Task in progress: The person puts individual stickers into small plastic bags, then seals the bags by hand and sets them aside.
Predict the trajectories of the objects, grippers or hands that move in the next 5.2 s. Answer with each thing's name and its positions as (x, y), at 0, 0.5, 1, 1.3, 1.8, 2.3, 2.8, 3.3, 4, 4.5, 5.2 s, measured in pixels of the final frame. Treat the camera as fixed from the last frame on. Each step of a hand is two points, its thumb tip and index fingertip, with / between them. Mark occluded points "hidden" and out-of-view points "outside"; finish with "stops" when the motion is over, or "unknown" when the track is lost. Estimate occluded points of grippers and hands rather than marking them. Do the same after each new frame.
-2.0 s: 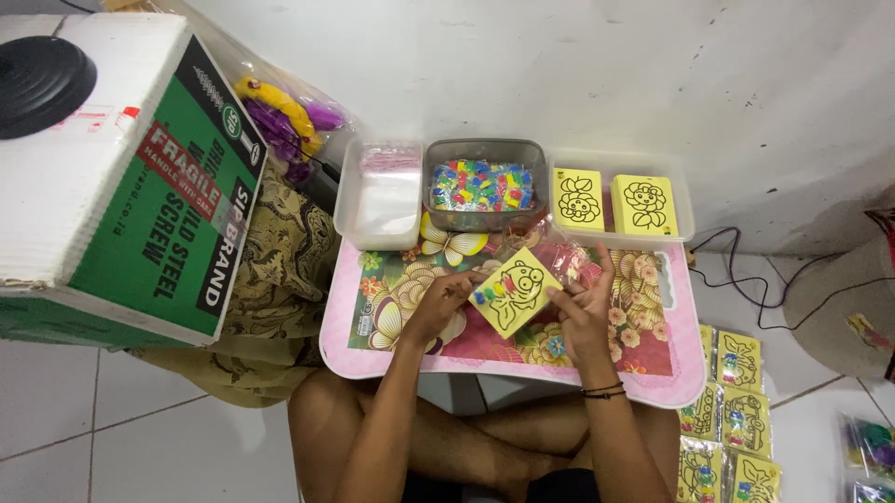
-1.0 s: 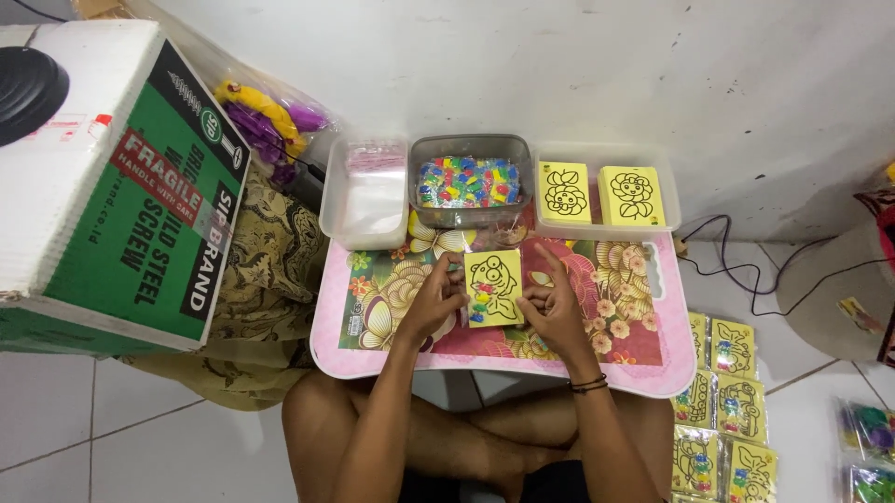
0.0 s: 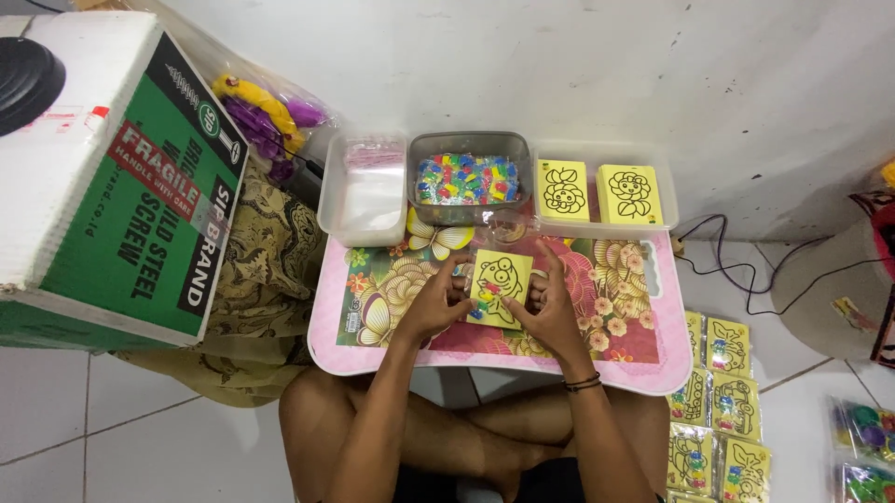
left hand: (472, 304)/(477, 260) (488, 302)/(474, 247) (498, 295)/(472, 240) (495, 296)/(472, 240) (501, 289)/(471, 239) (507, 292)/(470, 246) (472, 301)/(473, 245) (476, 309)/(485, 256) (480, 312)/(486, 257) (477, 314)/(487, 259) (482, 295)/(488, 274)
right hand: (507, 298)/(538, 240) (512, 304)/(540, 239) (517, 306)/(536, 242) (517, 306)/(538, 243) (508, 314)/(520, 247) (512, 308)/(527, 242) (524, 298)/(552, 238) (520, 293)/(557, 236) (520, 292)/(557, 237) (519, 290)/(559, 238) (527, 289)/(559, 238)

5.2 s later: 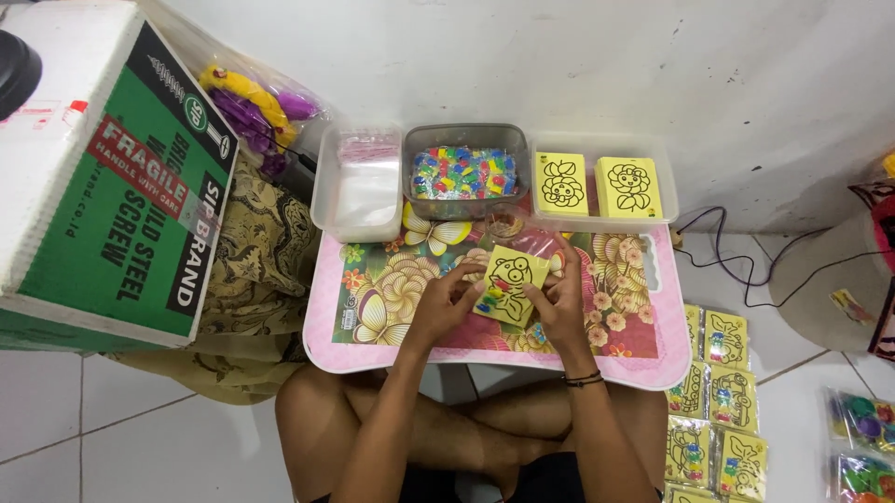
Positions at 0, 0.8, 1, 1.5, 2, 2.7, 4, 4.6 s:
clear bag with yellow fish sticker card: (510, 286) (494, 304) (494, 304) (491, 307) (492, 297) (493, 302) (491, 309) (495, 310)
left hand: (480, 291)/(487, 269) (466, 275)/(459, 249) (467, 275)/(459, 249) (466, 276)/(460, 250) (463, 270)/(450, 245) (466, 272)/(457, 246) (464, 269)/(465, 272) (467, 271)/(467, 276)
right hand: (526, 284)/(558, 232) (522, 293)/(536, 240) (520, 296)/(536, 238) (522, 288)/(540, 236) (520, 301)/(536, 235) (517, 294)/(534, 238) (518, 285)/(510, 273) (522, 278)/(514, 281)

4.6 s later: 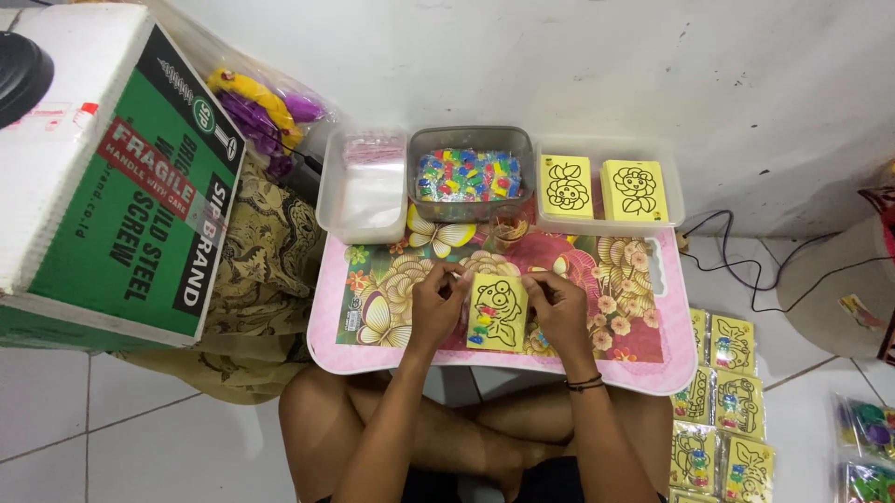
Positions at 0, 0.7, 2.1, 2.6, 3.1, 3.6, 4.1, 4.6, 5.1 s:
clear bag with yellow fish sticker card: (498, 312) (504, 308) (501, 306) (504, 312) (523, 304) (650, 324) (769, 315) (716, 312) (691, 316)
left hand: (470, 272)/(469, 277) (486, 290)/(491, 283) (478, 284)/(472, 276) (472, 282)/(472, 269) (475, 279)/(476, 270) (495, 280)/(496, 271) (493, 278)/(493, 271) (479, 284)/(477, 279) (480, 285)/(477, 281)
right hand: (525, 280)/(517, 282) (518, 270)/(522, 269) (524, 289)/(560, 237) (527, 291)/(548, 243) (550, 285)/(570, 250) (672, 306)/(670, 294) (801, 313)/(803, 296) (741, 311)/(743, 293) (716, 314)/(715, 304)

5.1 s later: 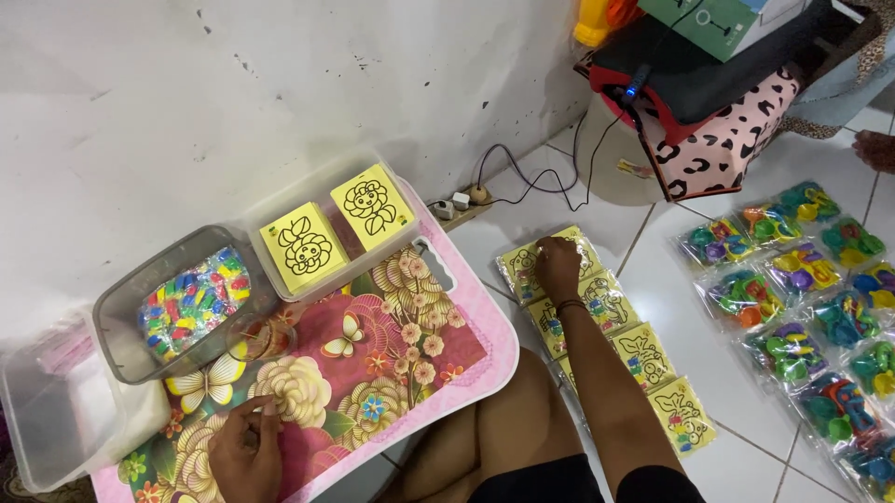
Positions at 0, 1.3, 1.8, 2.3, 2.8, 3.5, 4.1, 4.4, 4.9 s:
clear bag with yellow fish sticker card: (526, 270) (523, 262) (510, 303) stops
small clear plastic bag: hidden hidden hidden hidden hidden hidden (131, 334) (136, 334) (30, 337)
left hand: (272, 410)/(272, 404) (272, 408)/(272, 399) (269, 407)/(269, 399) (256, 417)/(254, 401) (246, 404)/(246, 398) (118, 367)/(112, 349) (160, 355)/(162, 352) (162, 356)/(152, 362) (60, 375)/(54, 347)
right hand: (544, 255)/(539, 246) (501, 283)/(505, 258) (531, 254)/(523, 243) (367, 335)/(372, 328) (306, 361)/(309, 349) (332, 353)/(335, 335) (339, 350)/(340, 333) (341, 351)/(340, 335) (339, 340)/(343, 340)

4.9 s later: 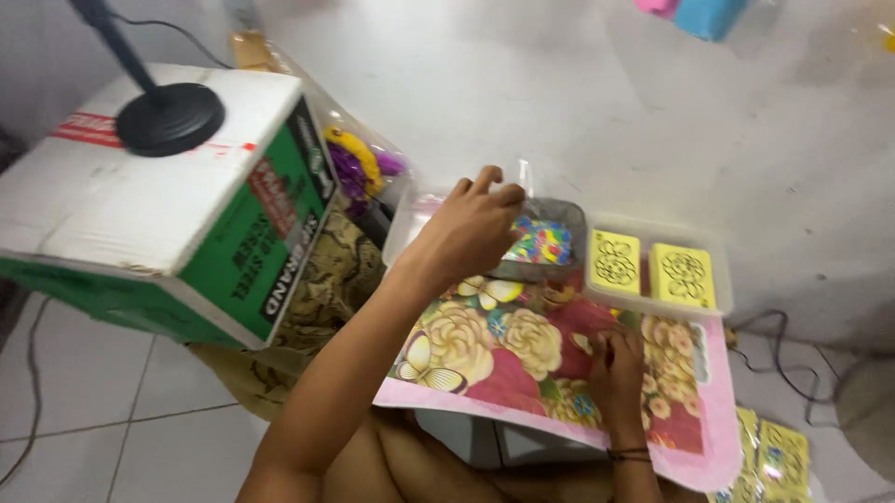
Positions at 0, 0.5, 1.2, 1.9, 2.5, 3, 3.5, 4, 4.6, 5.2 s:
small clear plastic bag: (515, 203) (593, 348) (565, 365) (557, 377) (557, 382) (569, 371) (547, 383) (551, 381) (540, 369) (538, 371)
yellow flower sticker card: (614, 261) (614, 261) (614, 261) (614, 261) (614, 261) (614, 261) (614, 261) (620, 259) (660, 313) (609, 323)
left hand: (508, 232)/(511, 215) (546, 366)/(560, 363) (549, 363)/(547, 369) (555, 372)/(551, 375) (553, 364)/(550, 367) (551, 365)/(549, 368) (554, 363)/(552, 367) (553, 362)/(548, 367) (540, 350)/(538, 355) (537, 350)/(539, 355)
right hand: (595, 341)/(592, 343) (645, 368)/(584, 345) (599, 346)/(597, 341) (573, 370)/(584, 329) (600, 349)/(592, 360) (635, 344)/(604, 344) (636, 271)/(659, 290) (620, 282)/(651, 278) (680, 314)/(690, 307) (626, 339)/(641, 327)

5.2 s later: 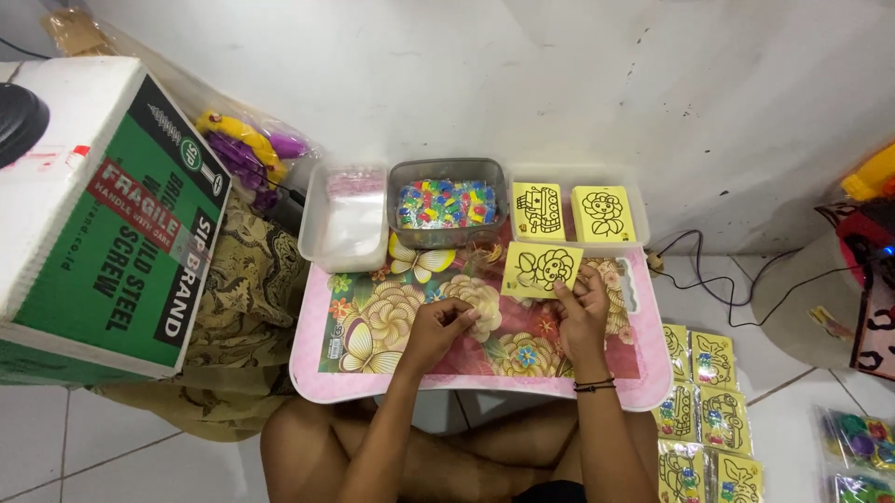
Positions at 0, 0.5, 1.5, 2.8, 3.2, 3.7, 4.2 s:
yellow flower sticker card: (541, 271) (551, 267) (538, 277) (530, 288) (516, 302) (506, 307) (495, 321)
right hand: (561, 282)/(573, 268) (569, 277)/(586, 258) (564, 280)/(578, 262) (557, 284)/(567, 268) (547, 284)/(545, 272) (523, 293)/(527, 275) (519, 309)/(523, 297)

